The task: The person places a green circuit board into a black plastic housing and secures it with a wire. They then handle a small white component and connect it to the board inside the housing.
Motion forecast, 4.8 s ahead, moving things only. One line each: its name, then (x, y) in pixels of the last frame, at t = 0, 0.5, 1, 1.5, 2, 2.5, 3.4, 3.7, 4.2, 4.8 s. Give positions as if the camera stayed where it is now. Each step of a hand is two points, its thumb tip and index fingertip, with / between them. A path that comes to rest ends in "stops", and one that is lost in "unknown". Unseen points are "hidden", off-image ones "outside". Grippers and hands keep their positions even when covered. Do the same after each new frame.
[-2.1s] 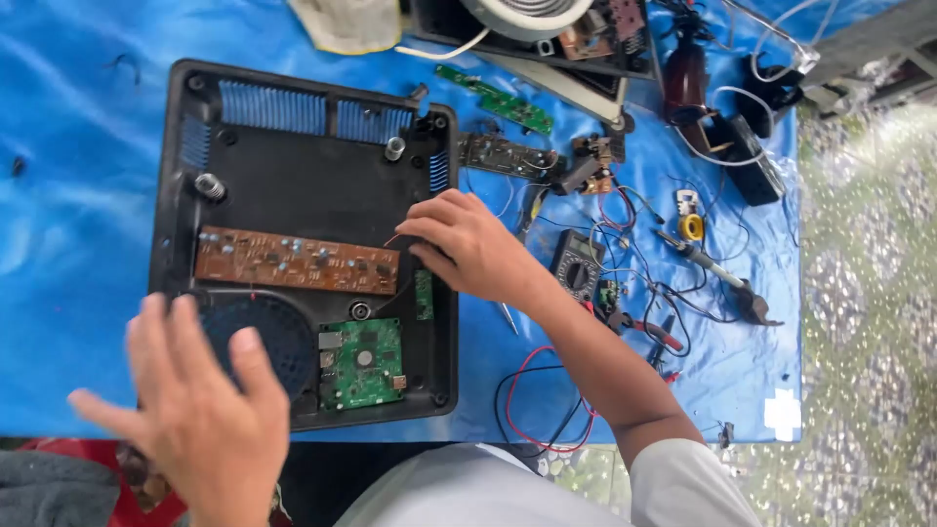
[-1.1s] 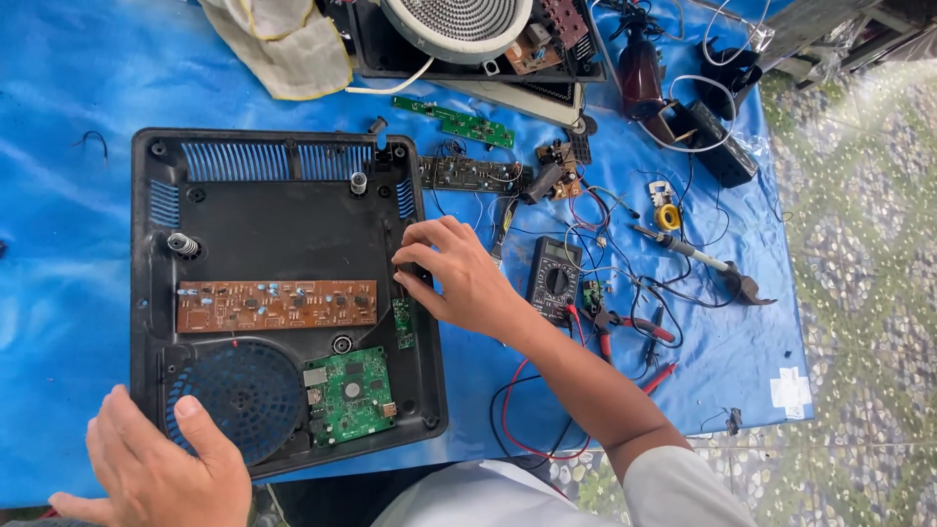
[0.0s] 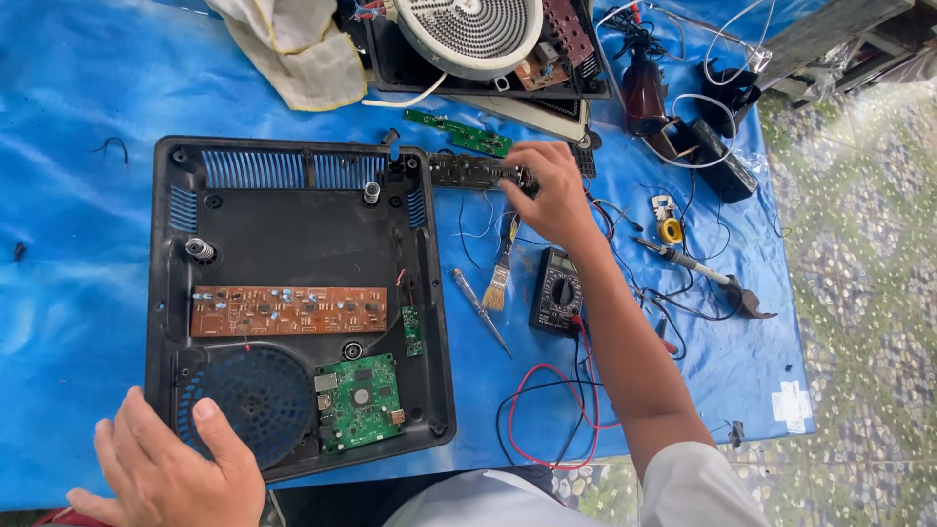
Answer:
dark rectangular circuit board: (490, 173) (512, 159) (546, 193) (529, 172) (492, 203) (434, 288) (349, 335) (364, 335) (321, 334) (287, 281)
left hand: (200, 398)/(137, 396) (202, 399)/(135, 398) (199, 399)/(133, 400) (201, 403)/(133, 397) (197, 407)/(125, 399) (326, 362)/(304, 299) (293, 304)/(339, 275) (305, 317)/(338, 302) (278, 333)/(304, 306) (267, 354)/(223, 348)
right hand: (499, 183)/(503, 165) (518, 171)/(519, 143) (549, 207)/(569, 187) (546, 195)/(539, 179) (525, 237)/(499, 235) (480, 314)/(450, 278) (450, 381)/(432, 342) (447, 365)/(436, 352) (400, 405)/(393, 335) (350, 299)/(338, 250)

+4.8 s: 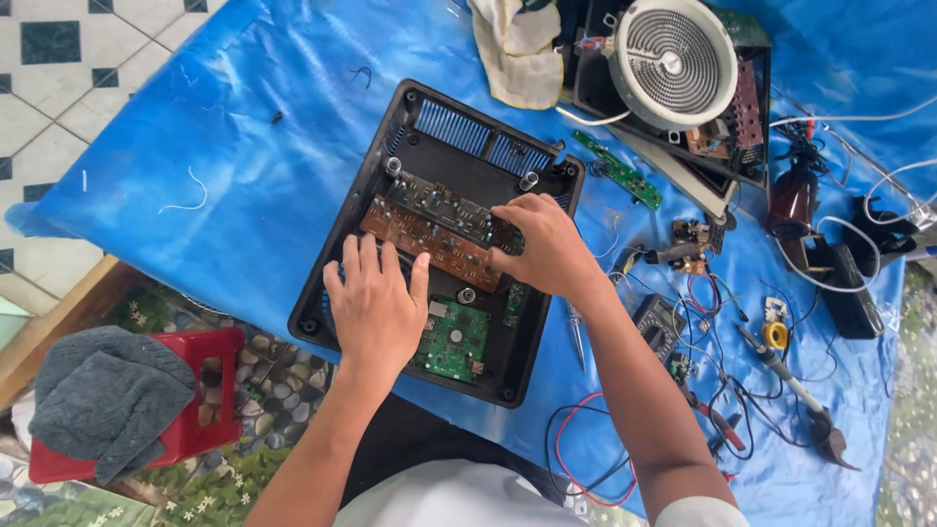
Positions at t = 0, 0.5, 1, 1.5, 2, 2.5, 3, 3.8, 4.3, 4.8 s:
dark rectangular circuit board: (455, 214) (455, 210) (460, 205) (472, 179) (457, 178) stops
thin red wire: (527, 252) (527, 252) (527, 252) (527, 252) (527, 252) (527, 252) (514, 236) (540, 224) (516, 232) (521, 233)
left hand: (424, 259)/(387, 243) (425, 261)/(390, 251) (425, 270)/(389, 248) (427, 277)/(393, 250) (426, 281)/(394, 255) (416, 288)/(396, 255) (373, 270)/(347, 231) (375, 271)/(353, 241) stops
right hand: (490, 250)/(497, 209) (494, 249)/(496, 208) (502, 238)/(500, 196) (510, 220)/(510, 187) (497, 214)/(496, 184) (542, 207)/(539, 181) (513, 234)/(509, 218) (539, 224)/(547, 225) (514, 230)/(516, 226) (518, 234)/(524, 232)

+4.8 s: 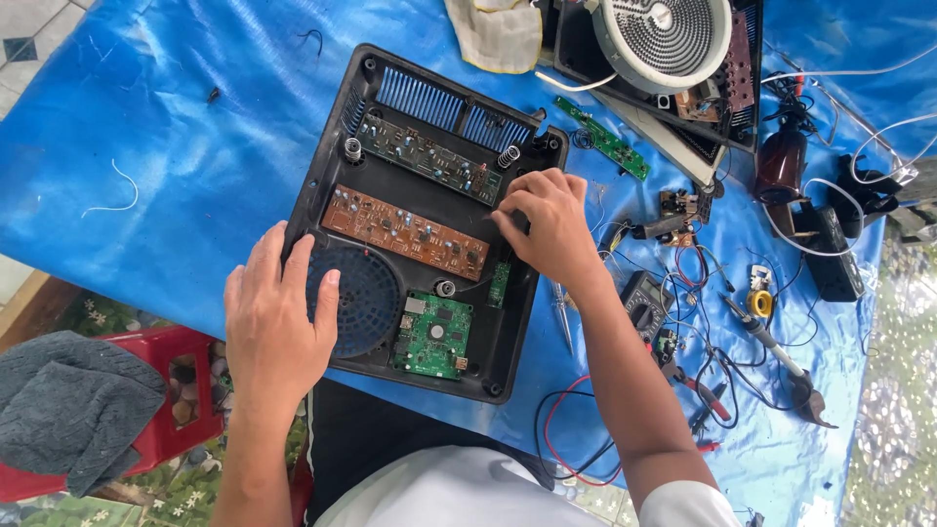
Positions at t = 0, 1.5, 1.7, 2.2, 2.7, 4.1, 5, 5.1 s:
long green circuit board: (605, 139) (605, 139) (605, 139) (605, 139) (605, 139) (658, 167) (435, 205) (434, 205)
right hand: (496, 218)/(503, 214) (483, 208)/(490, 163) (484, 198)/(488, 163) (491, 206)/(499, 166) (630, 195)/(649, 167) (667, 209)/(679, 185) (470, 238)/(473, 211) (469, 237)/(472, 211)

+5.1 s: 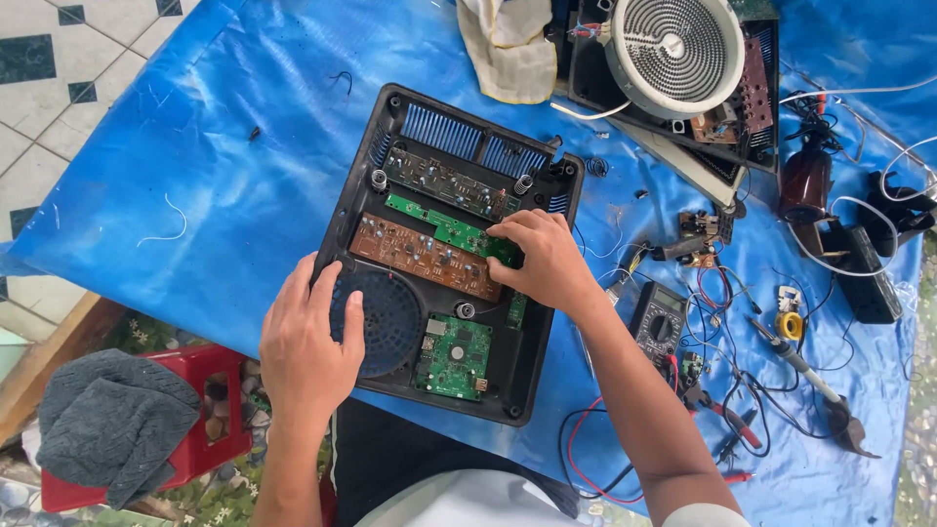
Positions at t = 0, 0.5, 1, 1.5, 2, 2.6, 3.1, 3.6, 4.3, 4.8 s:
left hand: (355, 296)/(338, 267) (357, 295)/(339, 266) (358, 293)/(341, 265) (359, 294)/(342, 265) (360, 292)/(342, 263) (374, 294)/(360, 255) (466, 260)/(471, 216) (465, 267)/(463, 234) (464, 266)/(462, 232) (458, 261)/(461, 231)
right hand: (487, 260)/(490, 234) (498, 253)/(493, 225) (508, 251)/(500, 226) (513, 251)/(502, 226) (532, 247)/(528, 235) (518, 239)/(519, 238) (515, 241)/(515, 245) stops

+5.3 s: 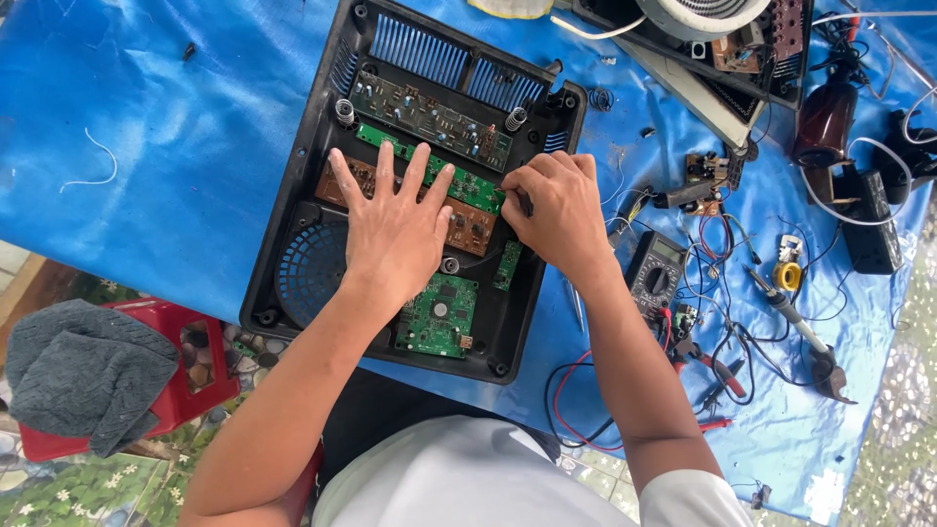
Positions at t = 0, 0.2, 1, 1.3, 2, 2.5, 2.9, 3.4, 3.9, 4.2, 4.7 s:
left hand: (447, 208)/(449, 172) (430, 210)/(447, 167) (417, 195)/(438, 162) (433, 188)/(442, 152) (439, 189)/(450, 155) (434, 196)/(446, 158) (435, 194)/(442, 155) (437, 195)/(441, 148) (440, 204)/(437, 160) (454, 190)/(439, 156) (450, 194)/(452, 147)

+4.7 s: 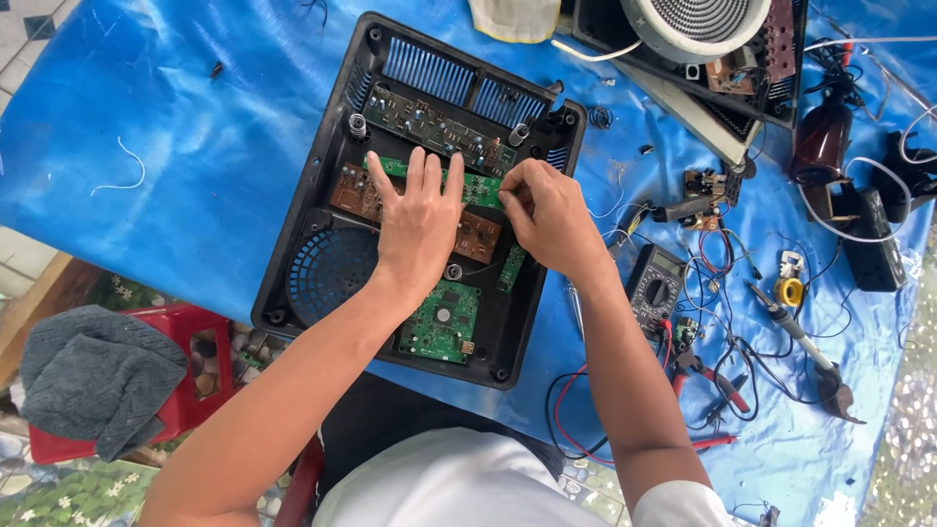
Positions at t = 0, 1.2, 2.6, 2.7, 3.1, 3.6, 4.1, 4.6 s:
right hand: (507, 195)/(505, 191) (518, 195)/(515, 193) (507, 187)/(502, 166) (505, 185)/(500, 168) (510, 187)/(503, 183) (516, 190)/(504, 182) (513, 192)/(501, 180) (509, 195)/(504, 190)

